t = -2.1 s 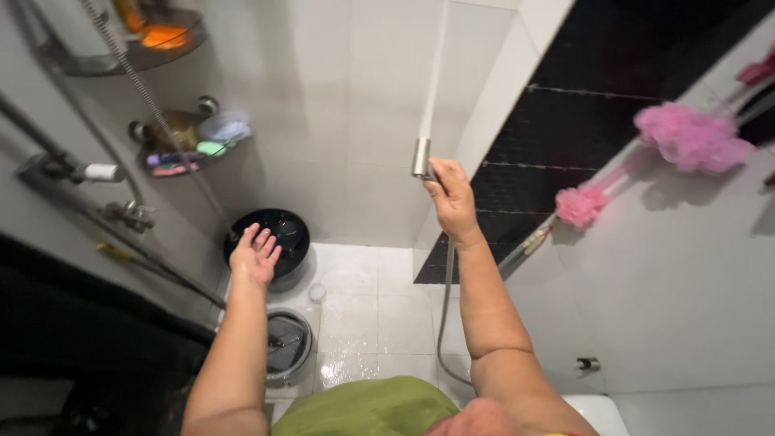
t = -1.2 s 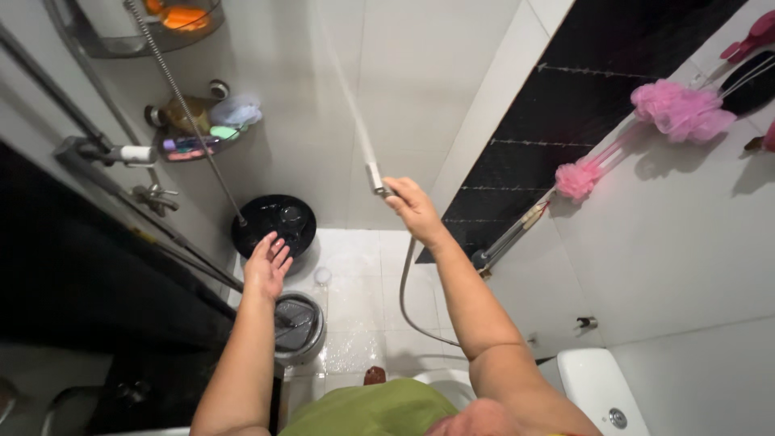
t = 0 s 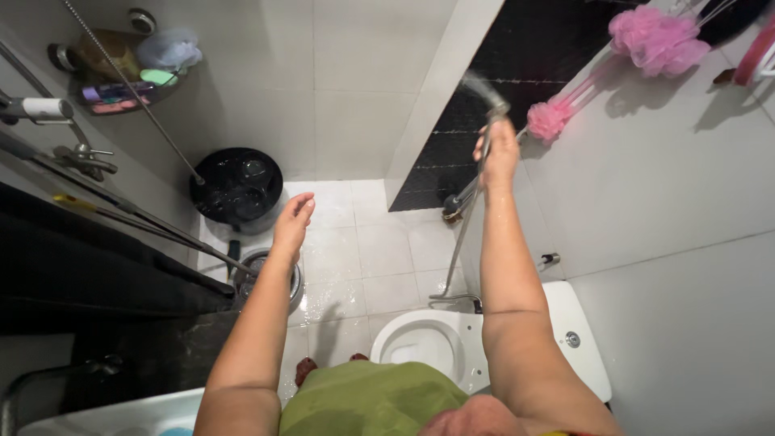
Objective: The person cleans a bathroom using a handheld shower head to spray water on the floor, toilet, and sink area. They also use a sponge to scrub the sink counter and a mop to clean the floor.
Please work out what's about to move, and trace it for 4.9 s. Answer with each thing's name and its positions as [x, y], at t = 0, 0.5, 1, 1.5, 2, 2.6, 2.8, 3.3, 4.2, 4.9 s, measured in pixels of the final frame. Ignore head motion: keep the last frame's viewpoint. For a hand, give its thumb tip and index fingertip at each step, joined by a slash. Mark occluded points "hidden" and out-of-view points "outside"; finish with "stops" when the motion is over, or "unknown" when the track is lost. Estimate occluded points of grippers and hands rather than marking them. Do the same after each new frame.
chrome handheld sprayer with hose: [493, 125] [461, 88] [355, 88] [370, 135] [422, 134] [419, 150] [447, 152] [460, 155] [570, 80] [651, 39]
left hand: [311, 203]/[312, 196] [299, 209]/[300, 202] [265, 229]/[265, 222] [261, 232]/[261, 225] [307, 208]/[307, 202] [292, 219]/[293, 213] [299, 216]/[300, 210] [302, 181]/[305, 178] [365, 122]/[371, 123] [379, 140]/[382, 139]
right hand: [496, 124]/[489, 115] [472, 84]/[459, 79] [365, 88]/[357, 80] [374, 134]/[369, 136] [428, 130]/[422, 130] [422, 148]/[417, 146] [448, 150]/[445, 146] [462, 148]/[457, 148] [573, 89]/[566, 83] [672, 33]/[664, 26]

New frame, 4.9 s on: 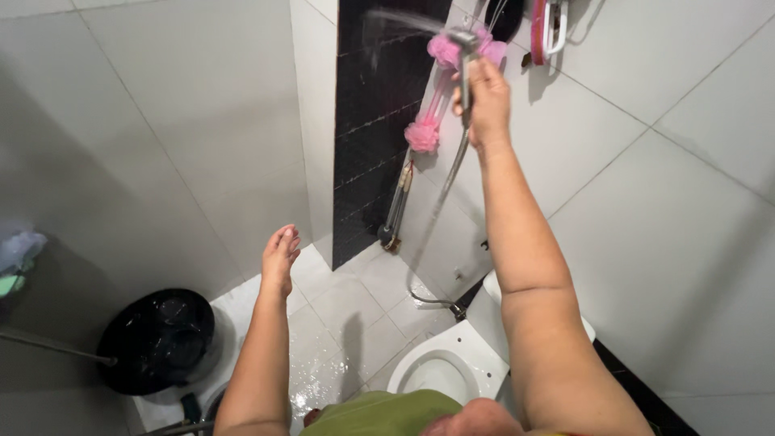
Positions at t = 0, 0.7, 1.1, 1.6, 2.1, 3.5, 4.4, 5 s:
chrome handheld sprayer with hose: [466, 67] [476, 94] [453, 131] [436, 169] [423, 188] [431, 206] [474, 136] [428, 68]
left hand: [288, 232]/[291, 227] [286, 279]/[287, 274] [292, 290]/[292, 284] [306, 282]/[307, 277] [306, 280]/[307, 275] [302, 257]/[304, 254] [315, 248]/[318, 246] [303, 253]/[305, 250]
right hand: [478, 58]/[469, 53] [483, 90]/[475, 92] [459, 128]/[453, 131] [441, 167]/[435, 167] [427, 187]/[420, 189] [433, 207]/[429, 207] [482, 137]/[475, 133] [433, 76]/[437, 61]

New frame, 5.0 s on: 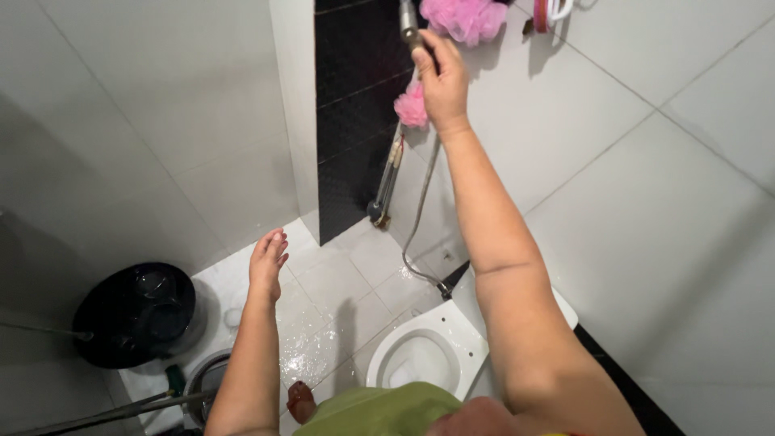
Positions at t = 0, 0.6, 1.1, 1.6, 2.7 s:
chrome handheld sprayer with hose: [412, 34] [415, 38] [432, 42] [454, 47] [420, 176]
left hand: [278, 235]/[280, 231] [274, 247]/[278, 241] [278, 243]/[281, 236] [286, 253]/[288, 246] [275, 262]/[277, 255]
right hand: [416, 45]/[422, 27] [421, 48]/[426, 28] [441, 46]/[438, 28] [461, 56]/[451, 43] [425, 172]/[419, 171]

